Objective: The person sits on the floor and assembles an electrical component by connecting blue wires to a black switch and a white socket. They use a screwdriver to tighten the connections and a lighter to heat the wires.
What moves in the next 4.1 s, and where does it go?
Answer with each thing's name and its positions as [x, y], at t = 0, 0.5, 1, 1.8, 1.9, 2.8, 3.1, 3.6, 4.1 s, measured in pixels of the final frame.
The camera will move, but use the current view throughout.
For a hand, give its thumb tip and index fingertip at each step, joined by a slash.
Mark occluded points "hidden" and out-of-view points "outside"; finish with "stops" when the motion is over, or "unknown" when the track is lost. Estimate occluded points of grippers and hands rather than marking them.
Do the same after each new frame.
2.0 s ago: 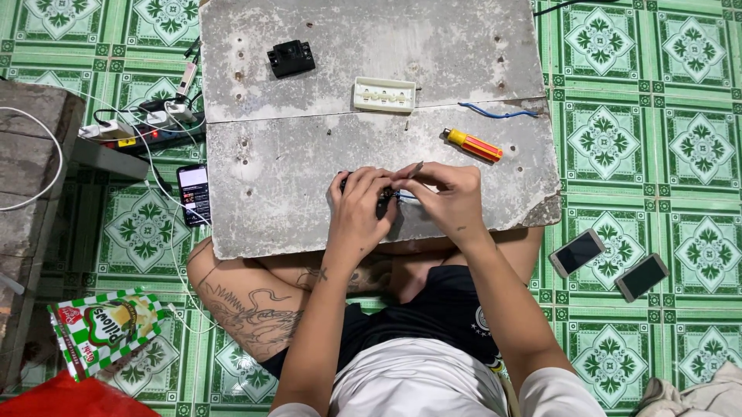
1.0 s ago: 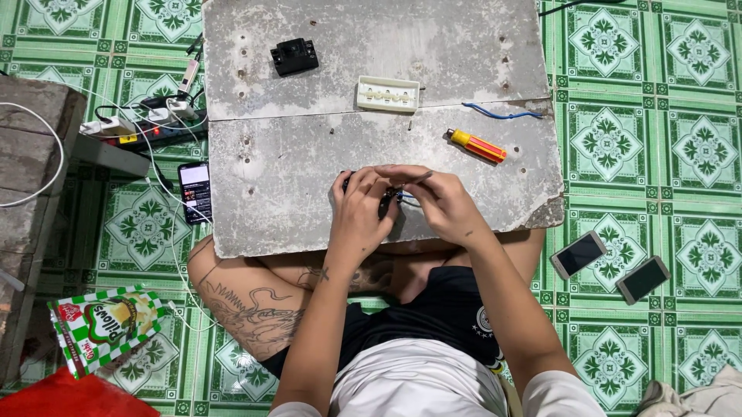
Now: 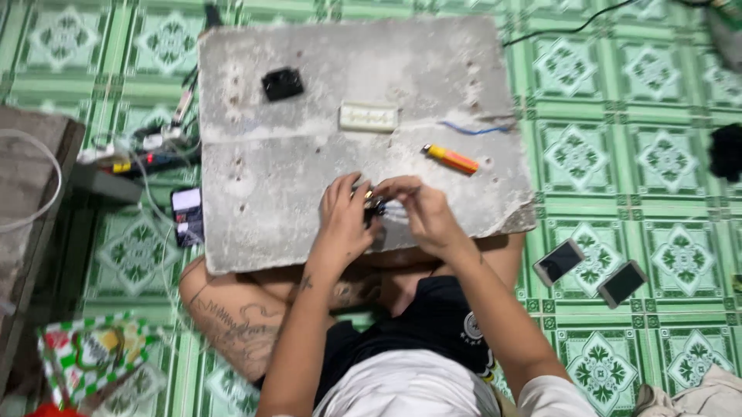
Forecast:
black socket base with brass contacts: [369, 206] [366, 221] [343, 252] [348, 271] [347, 272] [347, 281] [351, 275] [354, 274] [359, 274]
metal screwdriver shaft: [407, 212] [419, 246] [464, 253] [387, 280] [387, 281] [390, 282] [379, 274] stops
short blue wire: [395, 210] [414, 211] [344, 197] [382, 250] [385, 251] [396, 259] [396, 255] [399, 255] [406, 260]
left hand: [375, 224]/[367, 185] [371, 233]/[369, 213] [362, 247]/[347, 223] [376, 277]/[367, 247] [376, 277]/[367, 249] [383, 282]/[371, 236] [385, 282]/[372, 234] [385, 279]/[376, 234] [389, 282]/[384, 238]
right hand: [399, 188]/[388, 190] [420, 257]/[424, 250] [445, 283]/[460, 280] [426, 303]/[401, 279] [426, 303]/[400, 278] [418, 294]/[394, 278] [404, 290]/[383, 269] [395, 287]/[379, 272] [399, 292]/[382, 286]

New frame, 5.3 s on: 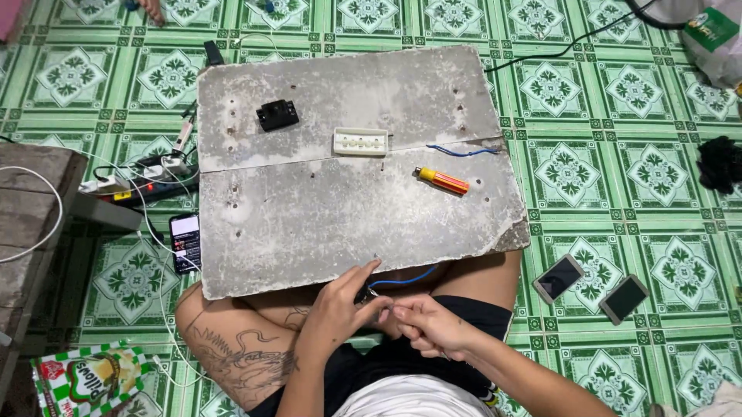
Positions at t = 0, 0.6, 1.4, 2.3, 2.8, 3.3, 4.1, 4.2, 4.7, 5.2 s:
black socket base with brass contacts: [363, 293] [363, 295] [364, 297] [370, 298] [310, 262] [288, 258] [321, 234] [319, 233] [326, 221] [341, 224]
metal screwdriver shaft: [378, 297] [379, 297] [378, 298] [385, 300] [344, 231] [307, 169] [362, 203] [358, 207] [384, 214] [415, 184]
short blue wire: [406, 279] [405, 277] [407, 282] [416, 285] [300, 207] [256, 202] [333, 174] [336, 176] [362, 190] [386, 215]
tiny dark screw: [312, 175] [312, 175] [312, 175] [312, 175] [312, 175] [306, 183] hidden hidden hidden [390, 212]
left hand: [389, 301]/[379, 260] [388, 301]/[379, 263] [390, 302]/[381, 264] [396, 301]/[392, 265] [323, 252]/[315, 223] [273, 250]/[265, 228] [328, 227]/[308, 201] [318, 222]/[300, 197] [326, 220]/[320, 198] [340, 227]/[346, 213]
right hand: [392, 308]/[383, 321] [391, 308]/[379, 320] [388, 310]/[376, 317] [398, 311]/[390, 330] [404, 237]/[398, 229] [311, 184]/[311, 174] [356, 212]/[353, 201] [355, 221]/[354, 208] [392, 223]/[382, 214] [423, 198]/[416, 187]

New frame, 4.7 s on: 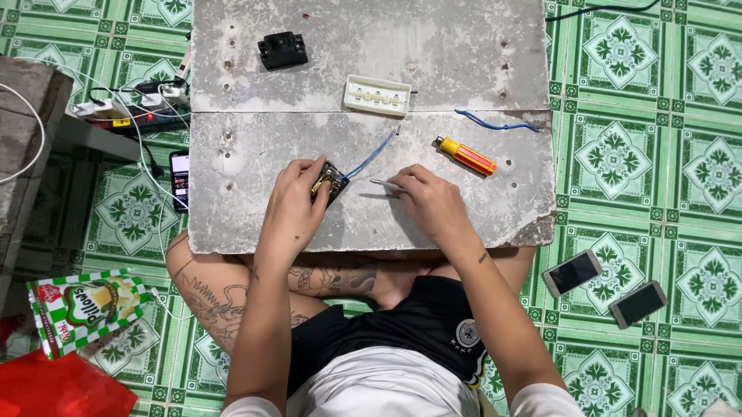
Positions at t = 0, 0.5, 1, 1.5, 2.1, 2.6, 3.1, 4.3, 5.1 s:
black socket base with brass contacts: [328, 185] [345, 191] [352, 199] [353, 202] [349, 202] [346, 201] [346, 201] [336, 197] [347, 203]
metal screwdriver shaft: [394, 186] [435, 158] [431, 171] [439, 177] stops
short blue wire: [373, 154] [396, 187] [407, 206] [407, 209] [388, 229] [386, 230] [386, 230] [381, 225] [394, 233]
short blue wire: [496, 126] [496, 126] [496, 126] [489, 116] [419, 206] [414, 205] [414, 204] [418, 230] [432, 200]
left hand: [327, 184]/[325, 158] [343, 193]/[352, 178] [352, 204]/[359, 186] [357, 214]/[361, 193] [351, 218]/[362, 202] [350, 219]/[362, 201] [349, 218]/[361, 200] [374, 239]/[375, 240] [354, 213]/[344, 183]
right hand: [403, 194]/[393, 183] [443, 172]/[437, 158] [449, 166]/[445, 161] [489, 118]/[487, 116] [397, 212]/[392, 206] [393, 209]/[389, 207] [394, 208]/[389, 207] [390, 239]/[384, 235] [397, 204]/[398, 204]

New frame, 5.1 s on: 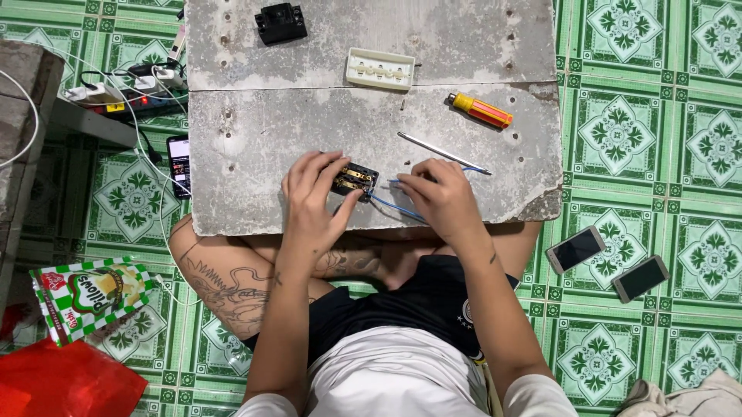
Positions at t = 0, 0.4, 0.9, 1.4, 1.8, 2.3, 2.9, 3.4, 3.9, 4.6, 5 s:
short blue wire: [438, 175] [421, 176] [421, 177] [418, 181] [419, 184] [412, 188] [453, 175] [455, 173] [453, 175] stops
tiny dark screw: [407, 162] hidden hidden hidden hidden [405, 165] [379, 181] hidden hidden hidden hidden
left hand: [359, 191]/[348, 160] [373, 202]/[365, 169] [373, 203]/[366, 171] [374, 205]/[369, 174] stops
right hand: [402, 181]/[403, 180] [384, 180]/[383, 179] [384, 181]/[381, 180] [382, 184]/[379, 184] [385, 191]/[386, 180] [410, 163]/[407, 160] [387, 189]/[381, 180] stops

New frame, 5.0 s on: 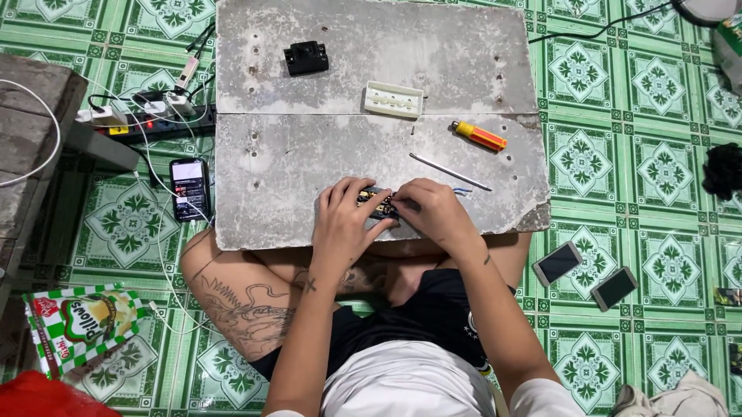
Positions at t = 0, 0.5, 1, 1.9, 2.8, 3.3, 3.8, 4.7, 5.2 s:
metal screwdriver shaft: [450, 171] [446, 169] [450, 163] [437, 184] [421, 177] [416, 181] [416, 182] stops
short blue wire: hidden [428, 222] [430, 222] [424, 222] [418, 220] [419, 220] [419, 221] [417, 221] [412, 217]
short blue wire: [459, 191] [431, 198] [433, 198] [423, 202] [409, 202] [411, 201] [412, 202] [411, 201] [454, 191]
left hand: [391, 222]/[389, 193] [393, 222]/[388, 193] [396, 220]/[387, 185] [403, 207]/[400, 189] stops
right hand: [400, 203]/[397, 200] [447, 171]/[448, 163] [461, 169]/[459, 163] [437, 184]/[433, 184] [403, 176]/[422, 178] [403, 184]/[401, 184] [401, 188]/[415, 185] [402, 185]/[400, 182] [408, 187]/[395, 178]

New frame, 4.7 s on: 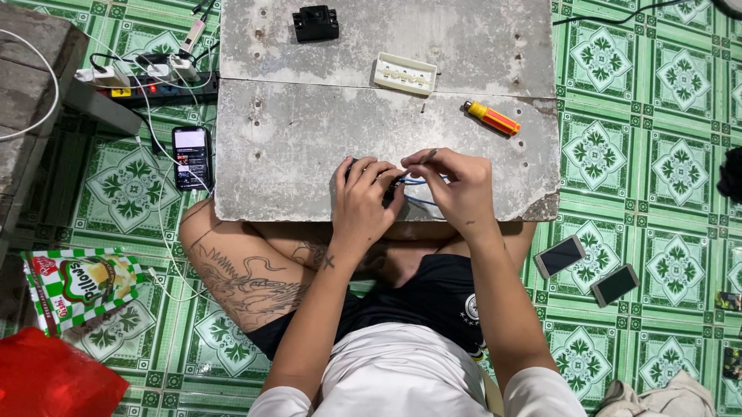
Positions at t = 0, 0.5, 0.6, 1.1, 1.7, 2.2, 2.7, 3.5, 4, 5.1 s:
metal screwdriver shaft: [424, 160] [423, 163] [425, 164] [425, 166] [418, 167] [411, 167] [417, 163] [417, 166] [414, 160] [420, 211]
short blue wire: [423, 202] [418, 197] [417, 196] [417, 197] hidden hidden [414, 201] [416, 201] [424, 202] [429, 178]
short blue wire: [419, 181] [465, 172] [474, 171] [474, 169] [473, 172] [472, 174] [473, 173] [435, 187] [421, 183] [400, 139]
left hand: [402, 187]/[401, 176] [405, 187]/[403, 175] [406, 187]/[400, 179] [404, 185]/[398, 179] [402, 189]/[398, 178] [401, 206]/[400, 174] [401, 206]/[398, 176] [410, 205]/[402, 178] [405, 184]/[400, 183] [384, 207]/[368, 180]
right hand: [411, 162]/[410, 158] [417, 164]/[405, 154] [411, 166]/[399, 163] [417, 165]/[407, 159] [403, 169]/[405, 171] [399, 170]/[392, 171] [402, 169]/[389, 161] [404, 172]/[403, 167] [420, 162]/[408, 135] [459, 232]/[444, 219]

